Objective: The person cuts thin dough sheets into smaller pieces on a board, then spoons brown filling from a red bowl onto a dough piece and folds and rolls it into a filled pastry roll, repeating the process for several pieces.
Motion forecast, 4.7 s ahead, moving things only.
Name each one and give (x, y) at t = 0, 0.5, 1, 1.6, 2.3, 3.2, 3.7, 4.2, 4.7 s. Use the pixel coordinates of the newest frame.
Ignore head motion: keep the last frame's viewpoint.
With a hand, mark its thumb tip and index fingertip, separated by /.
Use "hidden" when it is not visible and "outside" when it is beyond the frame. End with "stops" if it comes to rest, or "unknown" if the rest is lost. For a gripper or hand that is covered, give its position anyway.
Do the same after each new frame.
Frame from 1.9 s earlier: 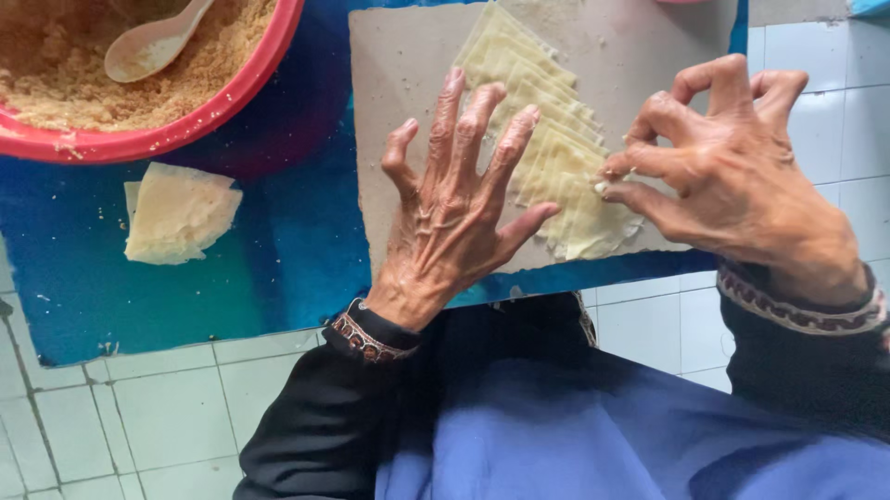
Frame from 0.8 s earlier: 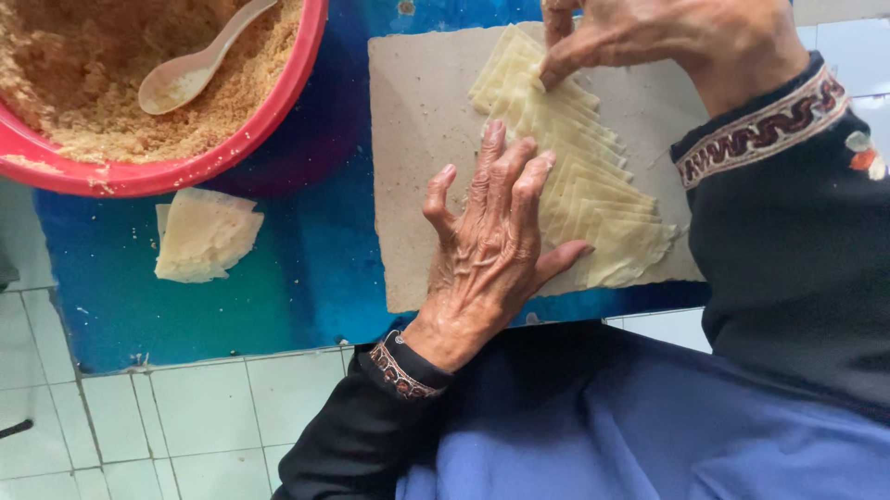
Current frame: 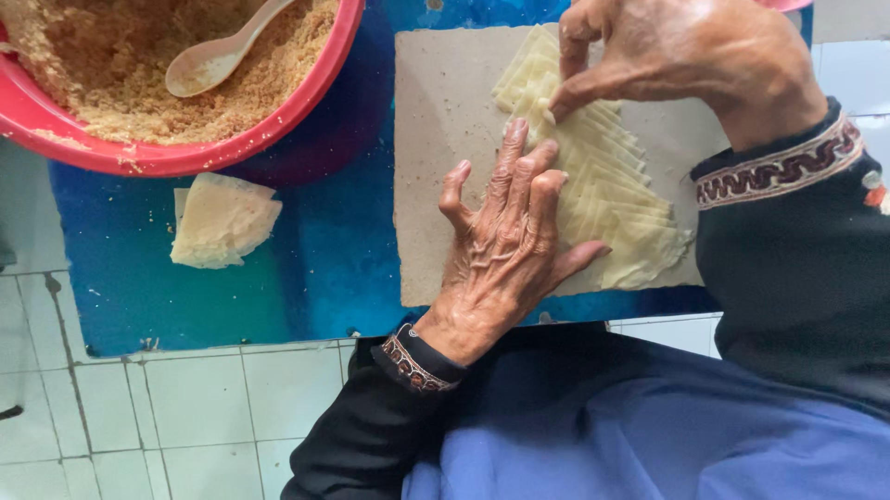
left hand: (600, 245)/(554, 180) (602, 241)/(556, 176) (603, 238)/(553, 174) (597, 248)/(545, 167) (600, 248)/(551, 160) (597, 244)/(545, 164) stops
right hand: (560, 110)/(577, 80) (585, 88)/(612, 57) (609, 116)/(640, 84) (626, 192)/(643, 168) (605, 211)/(635, 171) (589, 85)/(598, 64) (614, 155)/(628, 139) (611, 219)/(635, 196) (617, 136)/(632, 118)

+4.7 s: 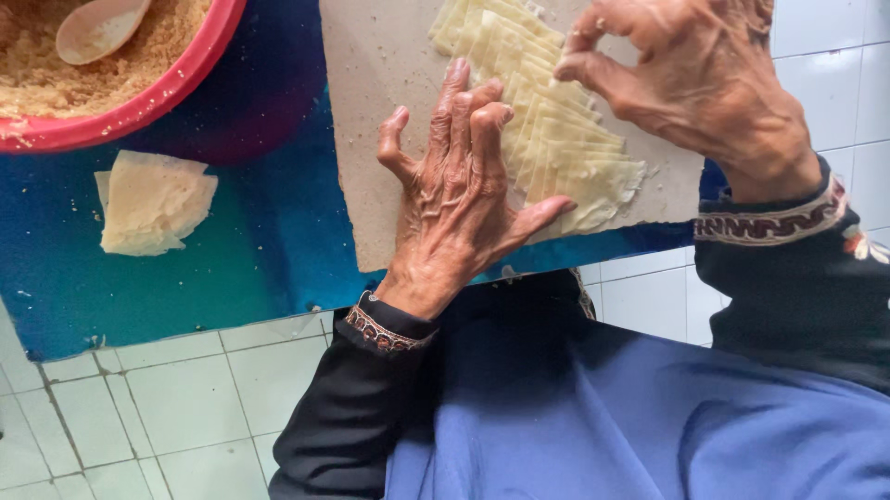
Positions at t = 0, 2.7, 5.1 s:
right hand: (576, 83)/(589, 63) (612, 99)/(628, 67) outside

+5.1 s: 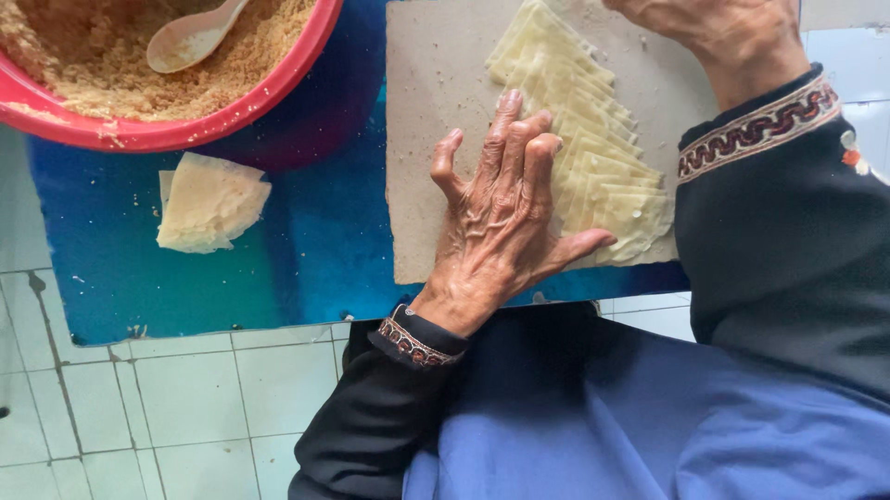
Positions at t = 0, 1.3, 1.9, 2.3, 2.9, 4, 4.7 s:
small pink bowl of paste: hidden hidden hidden hidden outside outside (655, 92)
left hand: (609, 235)/(549, 142) (602, 236)/(546, 137) (606, 239)/(544, 142) (606, 234)/(546, 143) (597, 232)/(542, 141) outside (507, 124)/(528, 44)
right hand: (562, 28)/(569, 12) (612, 201)/(644, 167) (565, 113)/(587, 82) unknown

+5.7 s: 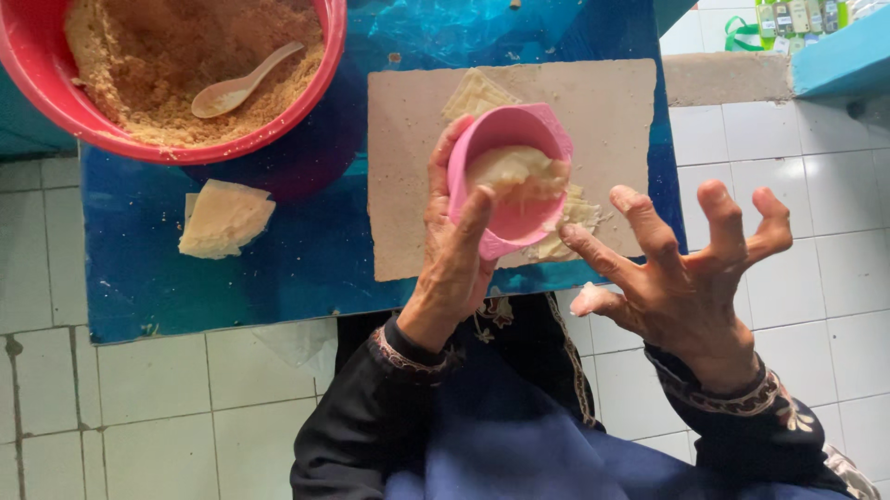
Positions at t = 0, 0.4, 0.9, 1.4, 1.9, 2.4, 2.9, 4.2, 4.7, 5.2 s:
small pink bowl of paste: (510, 181) (527, 190) (530, 205) (533, 215) (535, 233) (524, 226) (520, 228) (503, 223) (546, 261) (557, 278)
left hand: (486, 196)/(469, 118) (494, 241)/(465, 130) (505, 278)/(463, 148) (501, 317)/(473, 156) (477, 305)/(488, 171) (492, 288)/(486, 166) (466, 258)/(476, 169) (428, 278)/(447, 169) (487, 394)/(506, 229) (507, 402)/(525, 247)
right hand: (564, 307)/(572, 224) (655, 270)/(551, 220) (576, 245)/(615, 161) (598, 255)/(610, 159) (583, 266)/(572, 188) (585, 265)/(558, 246) (583, 279)/(560, 243) (579, 297)/(564, 260) (579, 295)/(549, 230) (580, 305)/(552, 256)

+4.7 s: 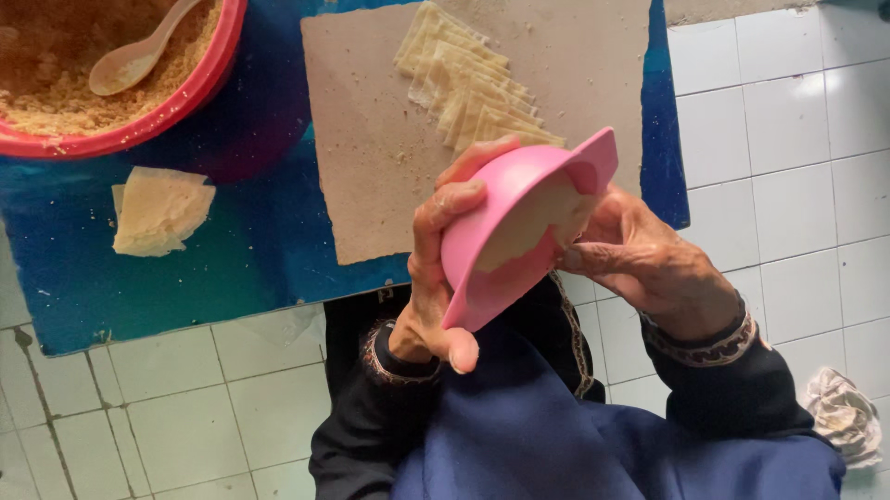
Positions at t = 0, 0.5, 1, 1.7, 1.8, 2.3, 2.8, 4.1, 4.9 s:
small pink bowl of paste: (524, 226) (541, 242) (506, 206) (521, 219) (535, 228) outside outside stops
small thin dough piece: hidden hidden hidden hidden hidden (549, 189) (549, 189) (525, 175) (378, 145)
left hand: (466, 376)/(475, 195) (488, 383)/(503, 211) (389, 290)/(435, 147) (406, 253)/(463, 147) (435, 231)/(496, 142) (431, 164)/(392, 63) (435, 264)/(368, 176) (512, 262)/(507, 205) (384, 198)/(345, 144)
right hand: (570, 256)/(537, 184) (573, 264)/(542, 212) (572, 250)/(612, 167) (633, 233)/(599, 156) (667, 212)/(587, 152) outside outside (559, 167)/(559, 161) (420, 133)/(424, 127)

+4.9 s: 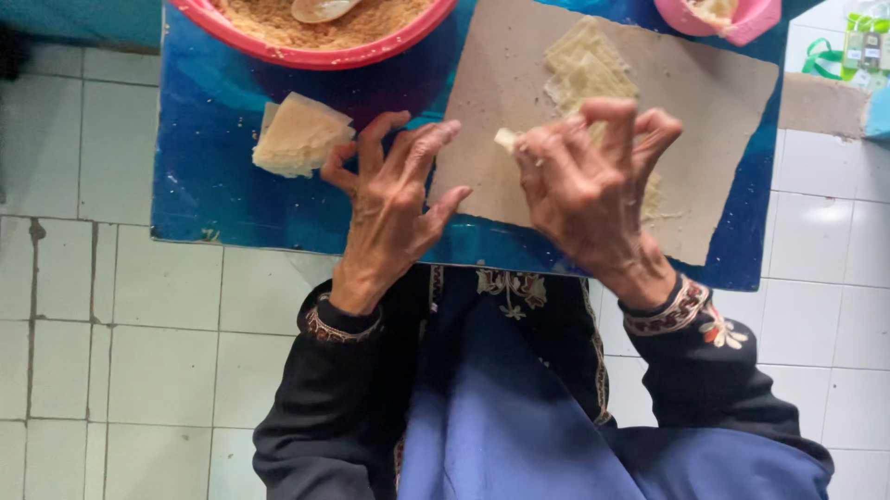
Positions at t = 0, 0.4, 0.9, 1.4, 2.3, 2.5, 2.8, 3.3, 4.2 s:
pale plastic spoon: (328, 4) (351, 1) outside outside outside (425, 1) (424, 13) (525, 28) (550, 190)
small thin dough piece: (510, 142) (507, 177) stops
left hand: (469, 193)/(460, 134) (487, 198)/(481, 188) (503, 195)/(497, 171) (522, 220)/(511, 181) (521, 225)/(507, 179) (521, 223)/(507, 179) (518, 222)/(507, 177) (516, 217)/(501, 172) (491, 211)/(482, 174)
right hand: (529, 144)/(536, 140) (543, 209)/(534, 185) outside outside outside outside outside (564, 8)/(564, 19) (579, 194)/(587, 186)

